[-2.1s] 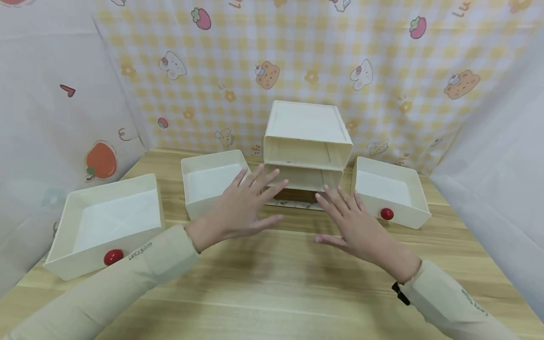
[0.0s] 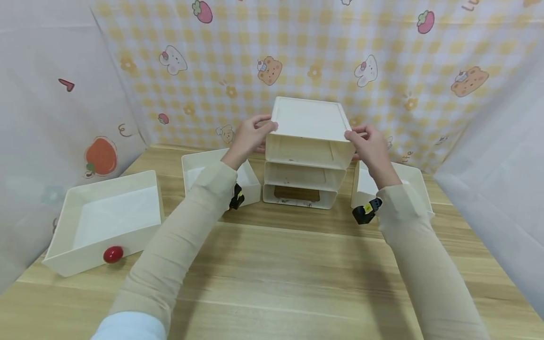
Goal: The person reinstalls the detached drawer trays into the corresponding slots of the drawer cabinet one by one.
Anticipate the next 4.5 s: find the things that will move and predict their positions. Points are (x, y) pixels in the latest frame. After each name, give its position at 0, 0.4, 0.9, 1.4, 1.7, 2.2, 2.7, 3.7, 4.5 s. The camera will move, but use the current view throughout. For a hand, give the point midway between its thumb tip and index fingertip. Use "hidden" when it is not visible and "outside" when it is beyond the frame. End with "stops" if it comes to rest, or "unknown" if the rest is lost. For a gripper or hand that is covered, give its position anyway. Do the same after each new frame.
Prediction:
cream plastic drawer cabinet: (307, 149) (308, 150) (309, 153) (310, 156) (311, 158) (311, 161) stops
left hand: (272, 118) (272, 119) (273, 122) (273, 125) (273, 126) (273, 129) (273, 130) (272, 131) (264, 130)
right hand: (347, 131) (348, 133) (350, 136) (352, 141) (355, 143) (356, 144) (357, 146) stops

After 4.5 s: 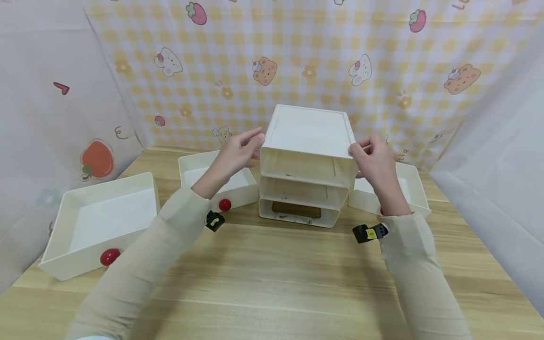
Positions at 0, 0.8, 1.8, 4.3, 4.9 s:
cream drawer tray with red knob: (105, 224) (105, 224) (105, 224) (119, 217) (188, 247)
left hand: (259, 130) (190, 147) (44, 191) (51, 226) (126, 243)

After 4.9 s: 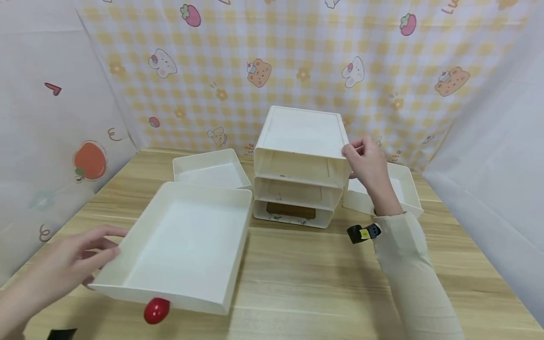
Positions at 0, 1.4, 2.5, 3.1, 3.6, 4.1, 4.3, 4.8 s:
cream drawer tray with red knob: (181, 247) (272, 265) (284, 252) (290, 238) (291, 229) (292, 224) stops
left hand: (118, 245) (224, 246) (234, 243) (244, 230) (247, 219) (248, 213) stops

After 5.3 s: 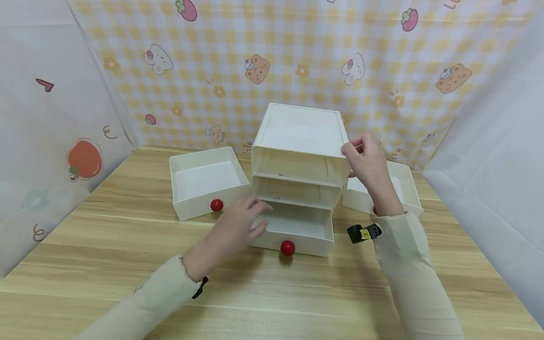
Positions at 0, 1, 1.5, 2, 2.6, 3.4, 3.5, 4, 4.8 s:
left hand: (267, 218) (282, 235) (283, 233) (282, 229) (283, 220) (285, 212) (286, 211) (286, 208) (287, 221)

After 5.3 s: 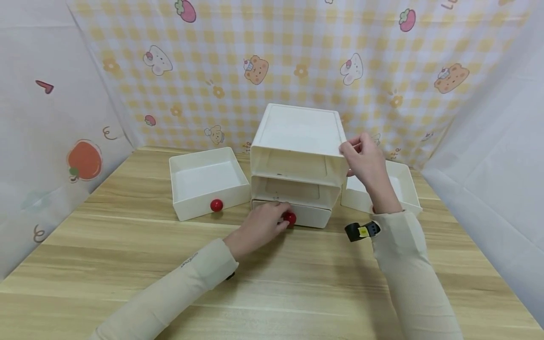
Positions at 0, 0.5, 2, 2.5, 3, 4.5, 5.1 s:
cream drawer tray with red knob: (209, 182) (209, 182) (209, 182) (209, 182) (210, 184) (194, 194) (184, 214)
left hand: (287, 218) (288, 217) (182, 170) (165, 173) (167, 180) (147, 186) (131, 200)

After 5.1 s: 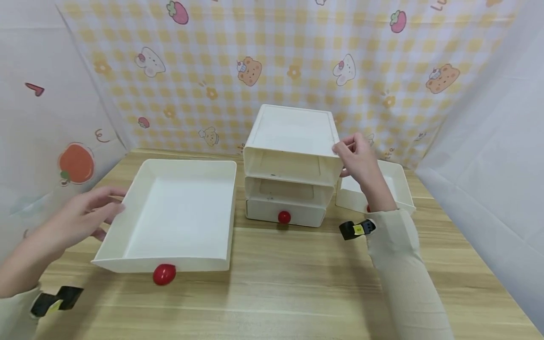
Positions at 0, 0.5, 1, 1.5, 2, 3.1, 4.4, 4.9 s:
cream drawer tray with red knob: (175, 216) (183, 230) (204, 240) (232, 248) (254, 253) (272, 241) (284, 225) (285, 223)
left hand: (123, 203) (133, 211) (155, 214) (186, 217) (209, 219) (227, 211) (235, 201) (236, 197)

